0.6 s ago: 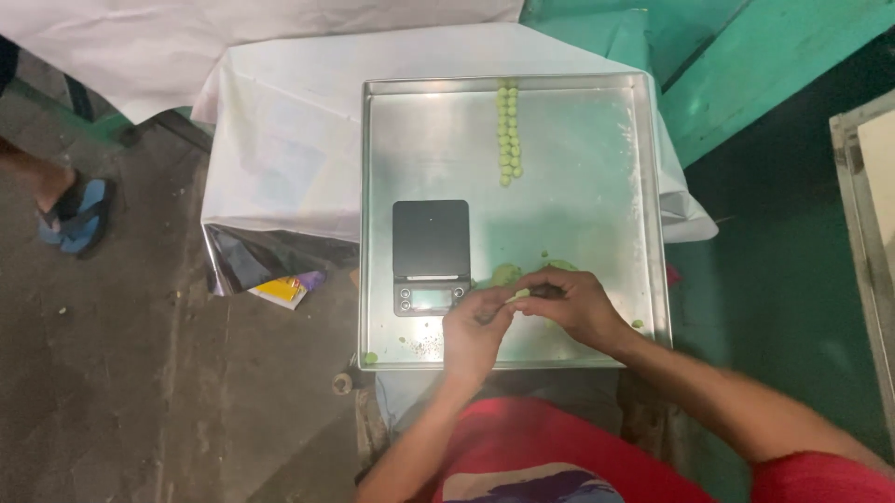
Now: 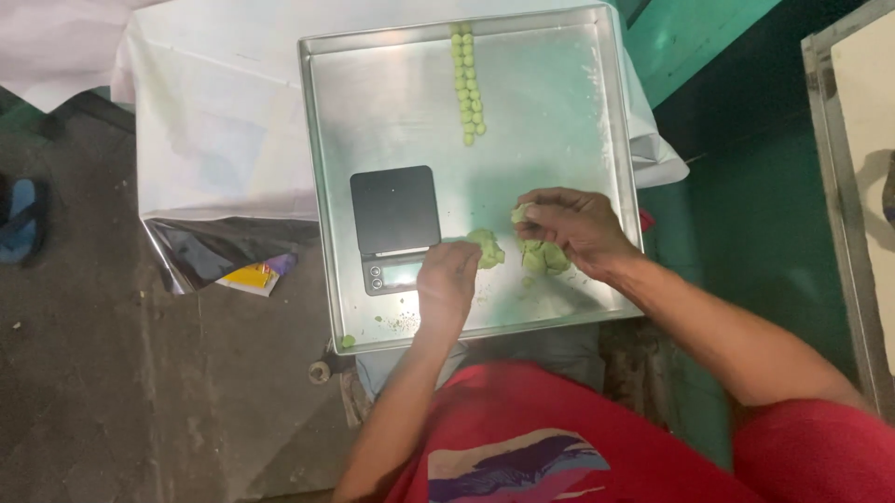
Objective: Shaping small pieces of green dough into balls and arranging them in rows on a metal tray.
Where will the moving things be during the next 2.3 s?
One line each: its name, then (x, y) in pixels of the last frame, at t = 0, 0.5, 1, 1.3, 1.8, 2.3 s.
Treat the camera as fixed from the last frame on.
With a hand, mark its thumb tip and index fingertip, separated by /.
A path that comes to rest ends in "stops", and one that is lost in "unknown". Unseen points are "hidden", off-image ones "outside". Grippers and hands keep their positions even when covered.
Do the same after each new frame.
small piece of green dough: (522, 214) (498, 246) (490, 254) (494, 257) (497, 270) (494, 274)
left hand: (476, 250)/(475, 243) (494, 255)/(488, 242) (489, 265)/(477, 249) (490, 266)/(483, 252) (489, 271)/(488, 265) (494, 276)/(493, 265)
right hand: (529, 212)/(524, 199) (504, 249)/(504, 237) (499, 263)/(491, 246) (502, 264)/(499, 252) (505, 280)/(501, 270) (499, 284)/(491, 265)

